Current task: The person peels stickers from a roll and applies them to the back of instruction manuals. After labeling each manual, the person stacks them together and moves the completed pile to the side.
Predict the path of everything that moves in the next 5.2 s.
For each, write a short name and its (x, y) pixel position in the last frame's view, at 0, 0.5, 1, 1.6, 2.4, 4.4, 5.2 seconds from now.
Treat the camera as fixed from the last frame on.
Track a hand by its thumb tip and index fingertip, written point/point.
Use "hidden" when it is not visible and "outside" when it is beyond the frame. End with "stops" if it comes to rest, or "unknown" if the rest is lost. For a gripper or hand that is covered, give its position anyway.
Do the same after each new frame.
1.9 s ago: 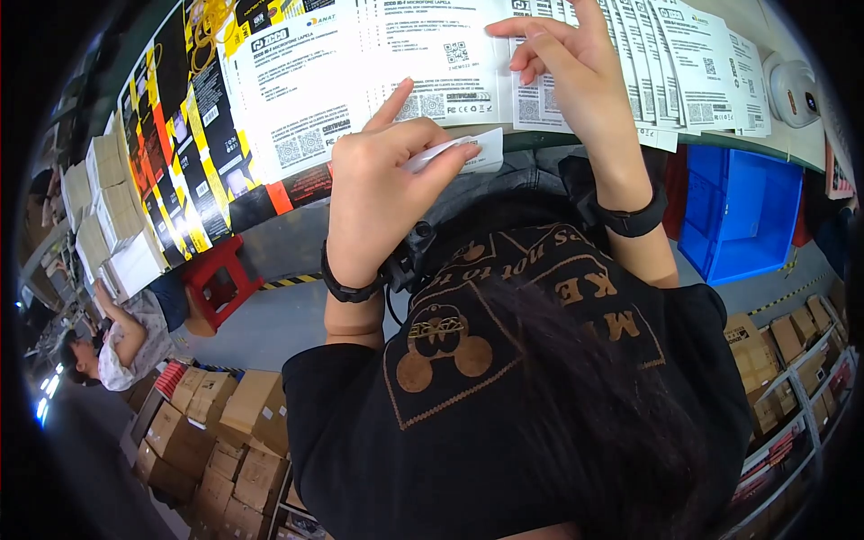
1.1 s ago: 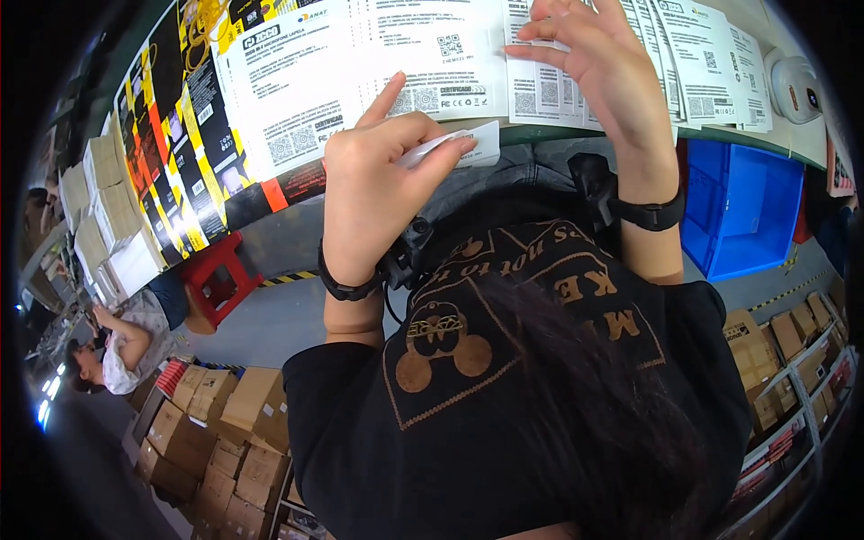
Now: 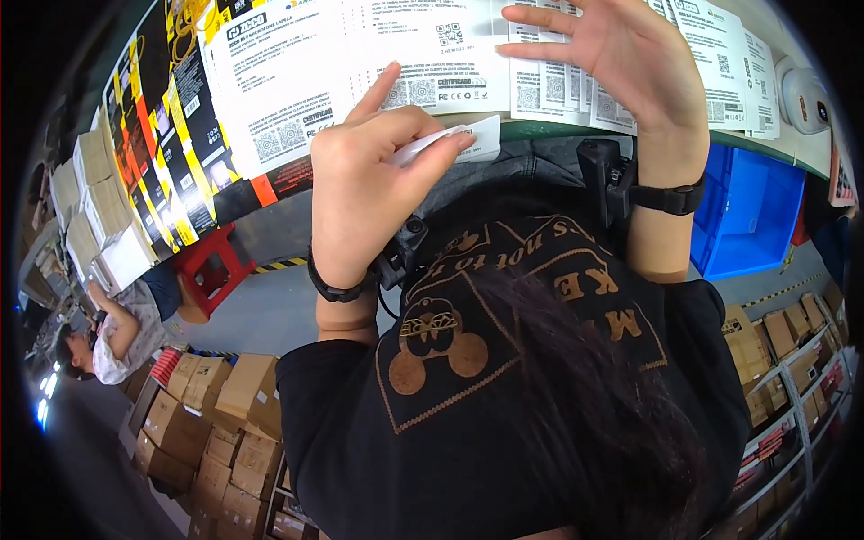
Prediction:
QR code sticker: hidden hidden hidden hidden (608, 4) (545, 33) outside
right hand: outside outside outside (680, 22)/(623, 8) (661, 18)/(616, 17) (530, 52)/(545, 23) (519, 35)/outside

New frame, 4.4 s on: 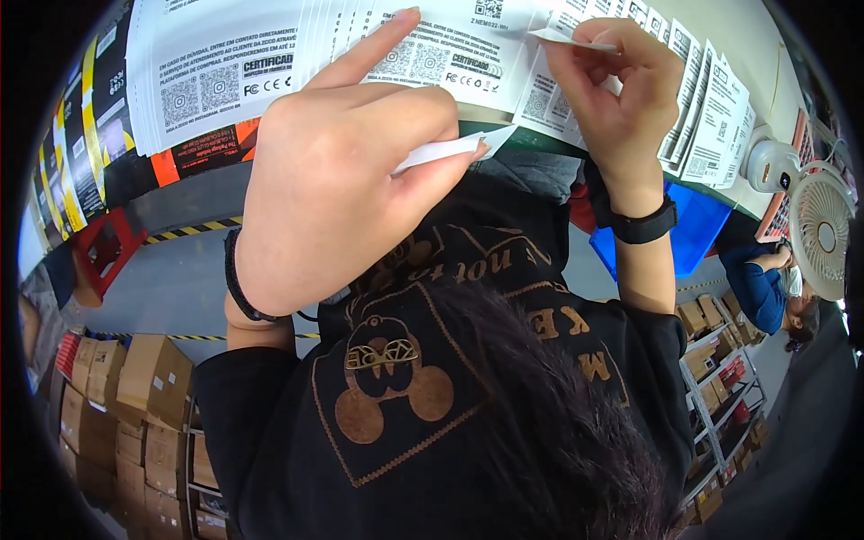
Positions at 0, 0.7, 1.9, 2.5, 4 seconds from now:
white strip of QR stickers: (456, 148) hidden (456, 137) (452, 130) (471, 157)
QR code sticker: (489, 9) (489, 9) (489, 9) outside outside
QR code sticker: (572, 39) (603, 12) (575, 13) (541, 25) (536, 16)
right hand: (542, 50)/(580, 30) (544, 31)/(598, 2) (542, 33)/(567, 4) (531, 21)/(542, 6) (513, 7)/outside

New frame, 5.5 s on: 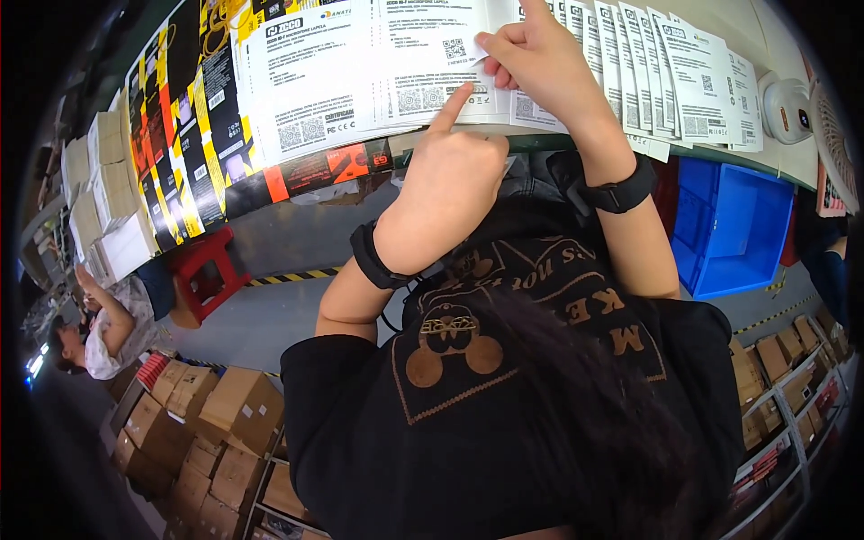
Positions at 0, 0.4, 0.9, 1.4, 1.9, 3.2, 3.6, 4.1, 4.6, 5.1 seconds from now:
white strip of QR stickers: hidden hidden hidden hidden hidden (497, 172) (492, 174) (469, 169) (398, 146) (430, 147)
white instruction manual: (443, 51) (443, 51) (443, 51) (443, 51) (443, 51) (443, 51) (443, 51) (437, 64) (439, 67) (470, 79)
QR code sticker: (458, 50) (455, 51) (451, 52) (451, 52) (447, 53) (453, 54) (480, 50) (462, 48) (465, 65) (507, 71)
left hand: (494, 162)/(480, 164) (489, 160)/(478, 161) (485, 162)/(475, 163) (487, 164)/(476, 164) (486, 163)/(473, 165) (488, 167)/(475, 161) (490, 169)/(474, 164) (493, 130)/(449, 138) (425, 109)/(379, 66) (489, 148)/(425, 76)
right hand: (481, 43)/outside (486, 51)/outside (476, 48)/outside (478, 40)/outside (461, 30)/outside (471, 41)/outside (491, 36)/outside (478, 51)/outside (478, 65)/(511, 7) (506, 64)/(545, 6)

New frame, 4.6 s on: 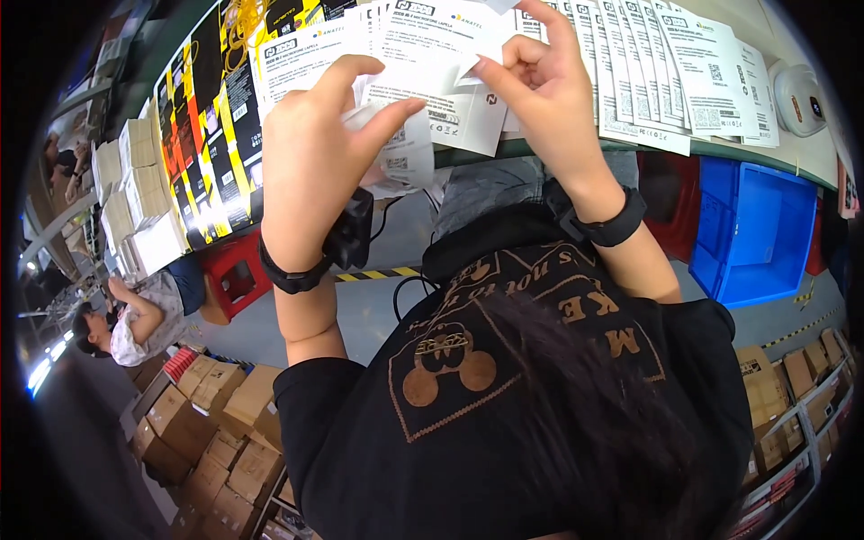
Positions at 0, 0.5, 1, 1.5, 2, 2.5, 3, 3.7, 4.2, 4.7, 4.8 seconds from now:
white strip of QR stickers: (402, 151) (430, 152) (462, 154) (457, 146) (463, 161) (463, 180) (463, 198) stops
white instruction manual: (440, 74) (472, 83) (479, 75) (475, 84) stops
QR code sticker: (468, 72) (508, 75) (478, 94) (468, 83) (476, 84) stops
left hand: (426, 115)/(382, 76) (495, 152)/(428, 84) (474, 114)/(447, 82) (457, 92)/(433, 84) (466, 130)/(439, 71) (467, 163)/(444, 84) (460, 184)/(443, 97) (453, 175)/(461, 101) (454, 176)/(459, 101) (454, 186)/(465, 109) (459, 179)/(471, 103)
right hand: (478, 70)/(508, 11) (504, 67)/(540, 7) (498, 96)/(528, 28) (491, 92)/(510, 26) (495, 92)/(525, 27) (494, 88)/(537, 31) (496, 87)/(537, 34) (492, 84)/(529, 31) (494, 83)/(529, 22) (492, 86)/(534, 18) (492, 86)/(534, 18)

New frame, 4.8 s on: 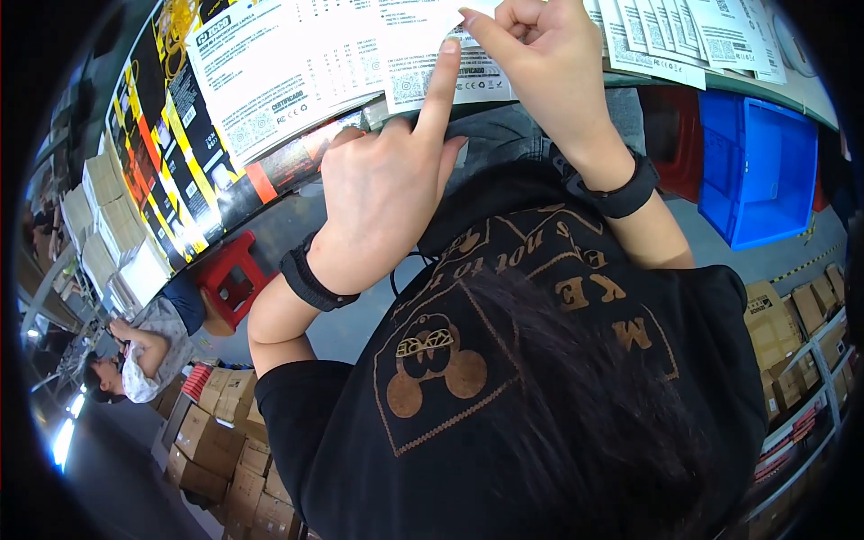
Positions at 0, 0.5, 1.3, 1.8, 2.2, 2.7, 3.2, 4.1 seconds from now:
white instruction manual: (445, 34) (445, 34) (445, 34) (445, 34) (445, 34) (445, 34) (445, 34) (409, 22)
QR code sticker: (455, 28) (453, 28) (454, 29) (451, 29) outside stops
left hand: (448, 139)/(449, 47) (443, 132)/(451, 47) (432, 129)/(444, 47) (433, 130)/(442, 48) (432, 132)/(436, 49) (419, 136)/(431, 57) (426, 133)/(436, 57) (326, 144)/(260, 101)
right hand: (475, 21)/outside (473, 24)/outside (476, 30)/outside (478, 35)/outside (491, 32)/outside (440, 8)/outside (476, 13)/outside (447, 108)/(382, 46)

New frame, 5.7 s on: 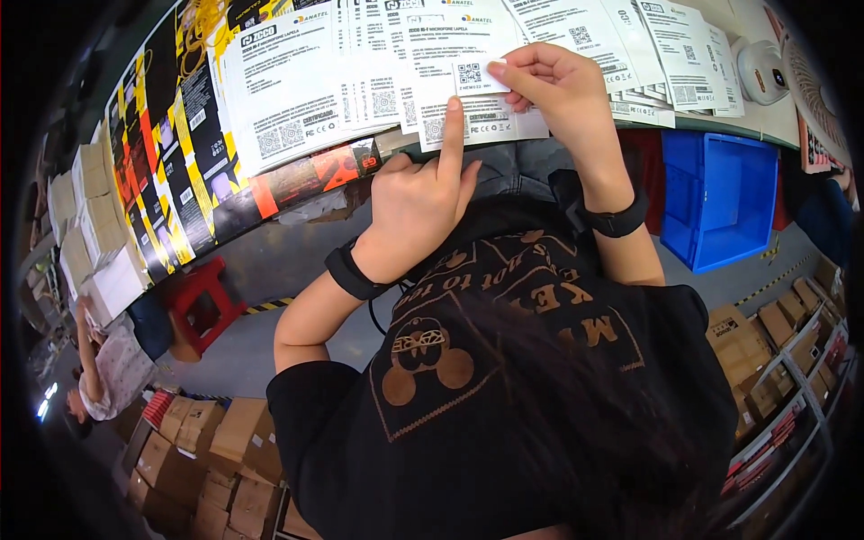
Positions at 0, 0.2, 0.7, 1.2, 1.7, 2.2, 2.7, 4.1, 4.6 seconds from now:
white strip of QR stickers: hidden hidden hidden hidden (426, 286) (424, 187) (471, 148) (464, 161) (451, 170)
white instruction manual: hidden (470, 82) (470, 79) (469, 73) (517, 66) (593, 34) stops
QR code sticker: hidden hidden hidden hidden hidden hidden (446, 116) (482, 59) (464, 64)
right hand: (488, 70)/(491, 68) (483, 71)/(490, 69) (481, 71)/(514, 54) (480, 92)/(509, 56) (556, 110)/(511, 66) (472, 179)/(442, 131) (487, 89)/(479, 59) (520, 67)/outside (494, 66)/outside

